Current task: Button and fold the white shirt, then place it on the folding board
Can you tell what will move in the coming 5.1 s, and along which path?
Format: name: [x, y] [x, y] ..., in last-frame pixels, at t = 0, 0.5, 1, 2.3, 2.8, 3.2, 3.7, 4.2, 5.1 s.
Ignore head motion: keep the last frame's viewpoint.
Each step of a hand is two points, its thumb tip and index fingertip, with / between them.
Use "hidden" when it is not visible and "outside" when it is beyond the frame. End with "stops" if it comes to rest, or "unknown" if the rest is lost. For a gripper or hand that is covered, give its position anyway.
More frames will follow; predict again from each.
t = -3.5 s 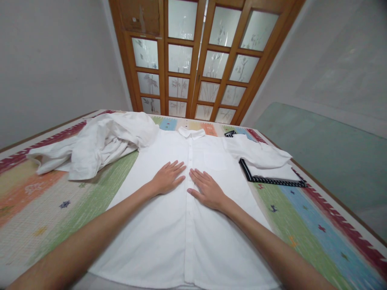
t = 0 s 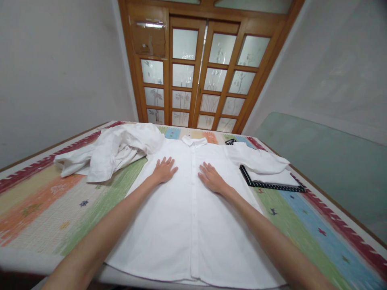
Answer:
right hand: [199, 175]/[200, 167] [185, 214]/[182, 190] [185, 276]/[171, 241] [201, 218]/[199, 220] [199, 217]/[198, 219] [200, 216]/[198, 220] [193, 220]/[197, 223] [197, 217]/[196, 220] [196, 218]/[196, 219]

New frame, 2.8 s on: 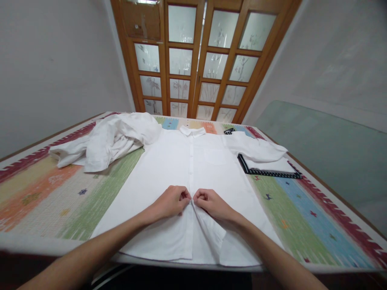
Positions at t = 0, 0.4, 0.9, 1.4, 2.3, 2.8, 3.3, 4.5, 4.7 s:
left hand: [188, 200]/[190, 204] [187, 203]/[190, 202] [189, 203]/[189, 205] [190, 202]/[189, 205] [191, 203]/[187, 200] [192, 204]/[182, 195] [190, 205]/[186, 199] [187, 203]/[186, 207] [187, 203]/[186, 207]

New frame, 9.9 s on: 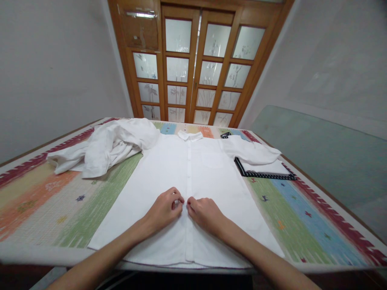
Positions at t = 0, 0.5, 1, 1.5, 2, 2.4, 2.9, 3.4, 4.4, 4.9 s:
left hand: [179, 205]/[185, 206] [171, 205]/[176, 188] [164, 177]/[163, 166] [164, 173]/[162, 162] [152, 159]/[150, 152] [137, 137]/[121, 134] unknown
right hand: [190, 206]/[190, 207] [185, 213]/[181, 195] [188, 253]/[176, 218] [179, 178]/[181, 166] [180, 169]/[184, 158] [180, 169]/[184, 158] [180, 169]/[185, 158] [180, 169]/[184, 159] [182, 148]/[184, 143] [185, 136]/[182, 135]

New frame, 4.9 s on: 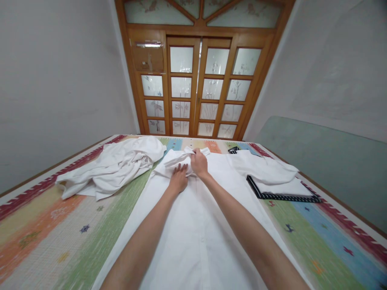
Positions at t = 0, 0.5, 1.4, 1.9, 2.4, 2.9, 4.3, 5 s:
left hand: [185, 177]/[187, 166] [184, 176]/[188, 171] [183, 168]/[189, 167] [175, 152]/[176, 153] [175, 159]/[177, 157] [169, 150]/[170, 151] [159, 152]/[159, 149] [161, 156]/[161, 152]
right hand: [193, 155]/[190, 153] [229, 169]/[234, 167] [245, 190]/[246, 191] [246, 187]/[249, 187] [243, 185]/[245, 183] [246, 161]/[249, 157] [236, 170]/[233, 168] [233, 169]/[231, 169]

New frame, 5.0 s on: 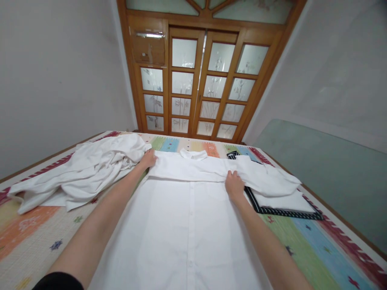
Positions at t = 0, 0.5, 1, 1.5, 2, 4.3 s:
left hand: [155, 158]/[155, 153] [159, 155]/[159, 156] [155, 152]/[156, 149] [155, 157]/[158, 152] [149, 174]/[153, 170] [154, 158]/[151, 157]
right hand: [231, 177]/[229, 176] [234, 178]/[231, 177] [233, 178]/[230, 172] [227, 176]/[226, 176] stops

